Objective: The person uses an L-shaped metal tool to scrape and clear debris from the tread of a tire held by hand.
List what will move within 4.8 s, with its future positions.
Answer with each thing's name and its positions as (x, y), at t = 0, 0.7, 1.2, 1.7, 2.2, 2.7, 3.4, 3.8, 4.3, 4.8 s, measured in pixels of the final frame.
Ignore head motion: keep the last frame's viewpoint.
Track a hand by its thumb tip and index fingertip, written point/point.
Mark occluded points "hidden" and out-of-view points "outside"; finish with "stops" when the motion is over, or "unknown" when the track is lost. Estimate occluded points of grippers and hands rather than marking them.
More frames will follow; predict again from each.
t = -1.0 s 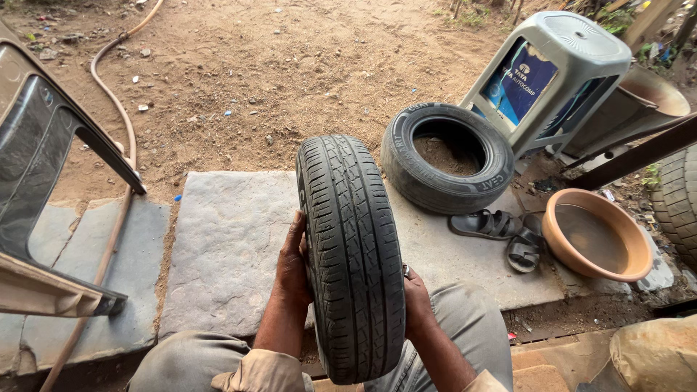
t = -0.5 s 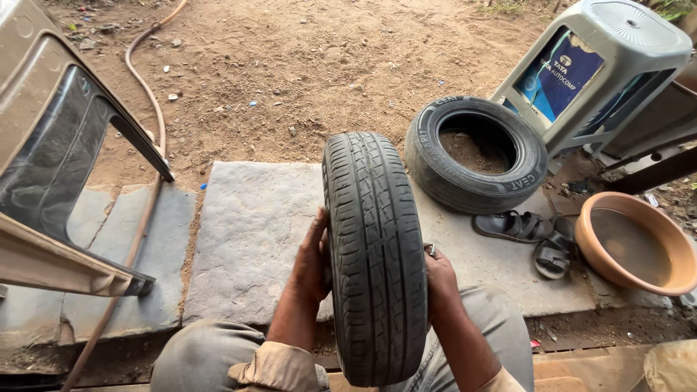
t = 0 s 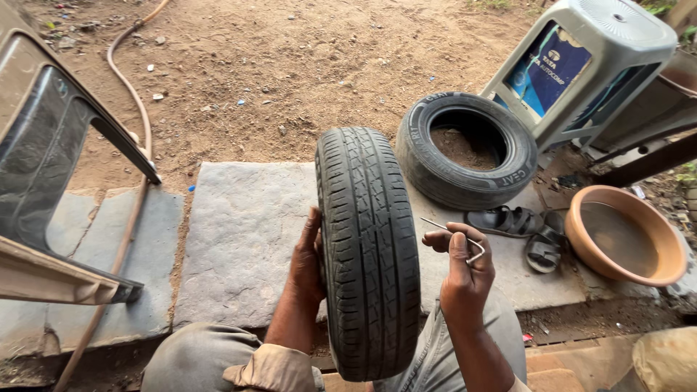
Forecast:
L-shaped metal tool: (457, 236) (426, 255) (424, 254) (423, 252) (409, 245) (404, 249) (420, 234) (451, 230) (460, 232) (452, 234)
left hand: (313, 212)/(349, 213) (309, 213)/(343, 212) (306, 213)/(342, 213) (306, 215)/(345, 216) (310, 220)/(357, 227) (310, 220)/(360, 227) (308, 215)/(355, 223) (307, 213)/(357, 219) stops
right hand: (459, 237)/(450, 227) (426, 257)/(416, 246) (419, 256)/(412, 245) (417, 252)/(412, 243) (407, 252)/(403, 241) (405, 259)/(399, 246) (421, 238)/(414, 227) (448, 230)/(448, 217) (460, 231)/(457, 218) (446, 229)/(446, 216)

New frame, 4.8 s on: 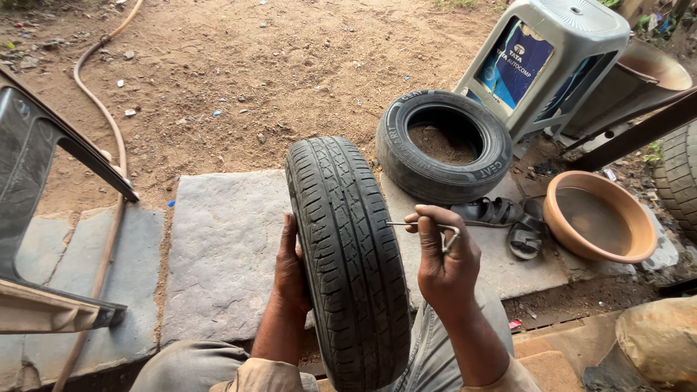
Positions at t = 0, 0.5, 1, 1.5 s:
L-shaped metal tool: (428, 225) (376, 221) (369, 237) (428, 221)
left hand: (288, 218)/(337, 218) (290, 219)/(341, 221) (304, 220)/(350, 225) (288, 220)/(341, 228)
right hand: (422, 221)/(421, 209) (372, 221)/(364, 209) (374, 233)/(365, 214) (422, 216)/(418, 206)

